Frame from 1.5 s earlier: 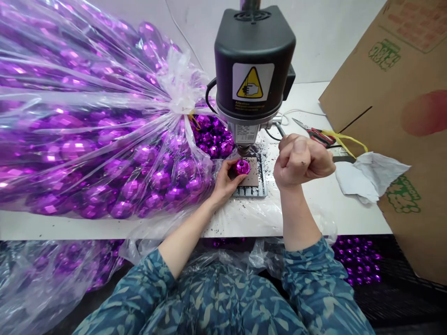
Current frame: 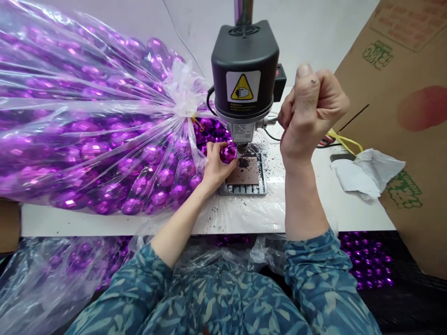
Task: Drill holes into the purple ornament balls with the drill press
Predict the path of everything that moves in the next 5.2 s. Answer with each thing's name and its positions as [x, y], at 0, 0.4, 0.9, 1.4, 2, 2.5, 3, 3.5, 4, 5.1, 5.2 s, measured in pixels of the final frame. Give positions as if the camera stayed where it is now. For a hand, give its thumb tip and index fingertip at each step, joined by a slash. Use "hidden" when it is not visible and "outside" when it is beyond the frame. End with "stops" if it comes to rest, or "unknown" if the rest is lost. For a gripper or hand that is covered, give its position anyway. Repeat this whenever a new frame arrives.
purple ornament ball: [228, 154] [234, 170] [235, 167] [236, 166] [238, 166] [242, 167] [242, 166] [242, 166] [242, 167] hidden hidden
left hand: [235, 158]/[228, 145] [235, 176]/[236, 161] [236, 175]/[236, 158] [239, 174]/[237, 159] [243, 173]/[237, 158] [249, 173]/[244, 157] [250, 173]/[238, 160] [250, 173]/[238, 160] [250, 172]/[238, 160] [229, 156]/[228, 155] [227, 156]/[227, 155]
right hand: [317, 64]/[302, 107] [316, 65]/[302, 108] [326, 66]/[303, 111] [314, 70]/[305, 114] [311, 57]/[304, 115] [311, 59]/[304, 116] [305, 88]/[301, 129] [290, 130]/[294, 154] [295, 100]/[296, 140] [320, 64]/[302, 112] [320, 63]/[301, 111]

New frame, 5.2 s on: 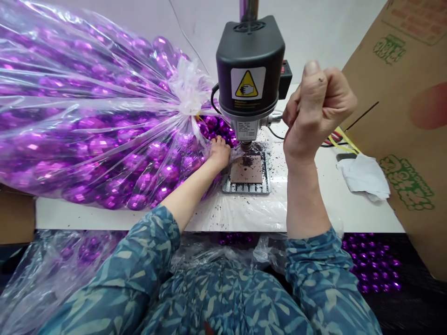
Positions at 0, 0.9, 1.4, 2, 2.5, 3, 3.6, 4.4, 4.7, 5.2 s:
purple ornament ball: hidden [230, 148] [240, 170] [236, 164] [242, 165] [246, 165] [246, 165] [241, 180] [232, 247] hidden
left hand: [231, 155]/[231, 154] [223, 140]/[228, 141] [236, 165]/[240, 165] [238, 163]/[233, 157] [248, 169]/[241, 158] [253, 170]/[243, 158] [252, 170]/[243, 158] [249, 185]/[240, 175] [248, 246]/[247, 228] [230, 153]/[232, 145]
right hand: [327, 59]/[307, 109] [320, 62]/[309, 112] [318, 68]/[310, 114] [321, 70]/[309, 116] [324, 73]/[309, 118] [320, 77]/[310, 118] [299, 123]/[301, 150] [334, 67]/[310, 112] [316, 66]/[309, 114] [324, 66]/[308, 115]

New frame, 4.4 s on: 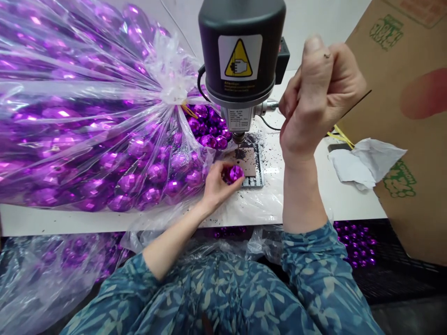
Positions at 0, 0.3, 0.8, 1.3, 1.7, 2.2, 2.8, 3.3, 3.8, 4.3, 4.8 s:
purple ornament ball: [235, 174] [227, 243] hidden hidden hidden hidden hidden hidden hidden hidden hidden
purple ornament ball: hidden hidden [223, 139] [232, 166] [230, 158] [237, 158] [240, 159] [240, 159] [240, 158] [234, 235] hidden
left hand: [242, 179]/[233, 169] [243, 241]/[242, 223] [222, 145]/[224, 136] [233, 162]/[230, 154] [234, 159]/[226, 149] [243, 165]/[233, 151] [245, 166]/[237, 150] [245, 165]/[237, 150] [246, 165]/[237, 150] [244, 249]/[239, 228] [226, 144]/[230, 135]
right hand: [356, 27]/[311, 96] [328, 30]/[311, 99] [338, 30]/[309, 100] [326, 38]/[308, 103] [326, 44]/[308, 105] [329, 36]/[313, 104] [329, 44]/[309, 111] [302, 102]/[298, 137] [294, 113]/[296, 146] [326, 21]/[310, 94] [353, 18]/[310, 91]

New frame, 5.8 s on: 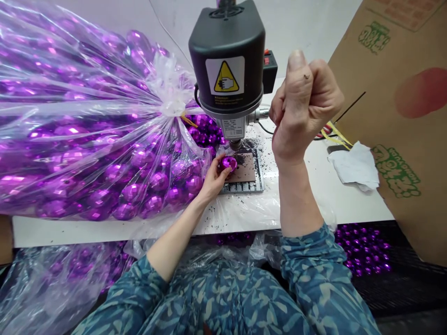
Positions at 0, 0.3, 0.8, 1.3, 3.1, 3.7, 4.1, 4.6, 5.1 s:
purple ornament ball: [228, 164] [232, 163] [237, 164] [238, 163] hidden hidden hidden hidden hidden
purple ornament ball: hidden hidden hidden hidden hidden hidden hidden [223, 146] [225, 167]
left hand: [231, 166]/[226, 153] [235, 168]/[230, 154] [245, 168]/[237, 154] [244, 169]/[234, 156] [221, 148]/[227, 138] unknown
right hand: [298, 50]/[296, 108] [330, 54]/[297, 106] [300, 56]/[299, 109] [292, 94]/[293, 134] [311, 37]/[294, 99] [307, 41]/[294, 102] [304, 38]/[293, 104] [306, 42]/[294, 106] [309, 51]/[294, 108]

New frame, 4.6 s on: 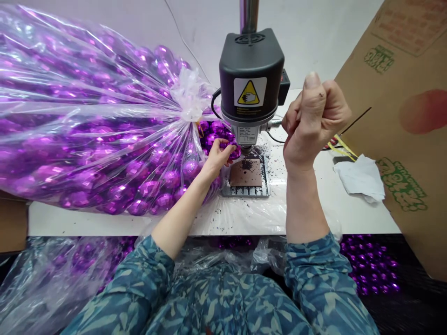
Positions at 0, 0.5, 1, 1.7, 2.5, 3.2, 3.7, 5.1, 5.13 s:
metal drill press feed lever: [277, 124] [275, 124] [276, 126] [278, 123] [274, 126] [277, 133] [276, 123] stops
purple ornament ball: [233, 152] [234, 171] [235, 167] [243, 167] [245, 168] [245, 169] [244, 206] hidden hidden
left hand: [234, 145]/[230, 142] [229, 162]/[233, 161] [238, 165]/[229, 161] [248, 172]/[239, 160] [249, 176]/[242, 162] [249, 176]/[242, 162] [249, 214]/[246, 202] [232, 166]/[229, 163] [233, 165]/[227, 163]
right hand: [322, 73]/[306, 119] [325, 80]/[306, 121] [322, 80]/[305, 122] [333, 47]/[308, 105] [303, 117]/[299, 148] [288, 144]/[295, 165] [323, 67]/[309, 108] [328, 77]/[307, 117] [328, 77]/[307, 118]

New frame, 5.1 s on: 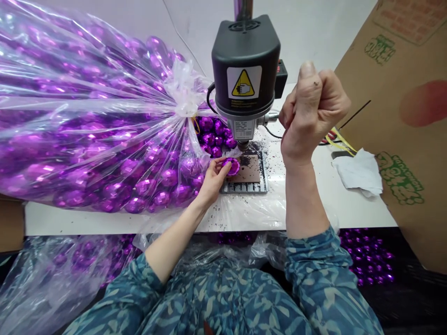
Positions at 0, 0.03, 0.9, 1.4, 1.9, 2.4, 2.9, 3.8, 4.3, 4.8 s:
purple ornament ball: [231, 167] [231, 167] [243, 164] [244, 164] [243, 164] [241, 168] hidden hidden hidden hidden
purple ornament ball: hidden hidden hidden hidden hidden hidden hidden [229, 152] [231, 163] [238, 160]
left hand: [230, 162]/[226, 159] [230, 161]/[225, 159] [249, 171]/[240, 158] [249, 171]/[240, 158] [249, 171]/[240, 158] [247, 173]/[240, 162] [236, 211]/[245, 206] [224, 147]/[228, 141] [228, 158]/[227, 155] [242, 166]/[232, 154]
right hand: [327, 62]/[305, 109] [327, 62]/[305, 109] [310, 71]/[303, 116] [300, 109]/[300, 141] [288, 136]/[292, 158] [322, 9]/[311, 90] [333, 44]/[309, 90] [335, 35]/[307, 95] [327, 46]/[307, 98] [335, 53]/[307, 101]

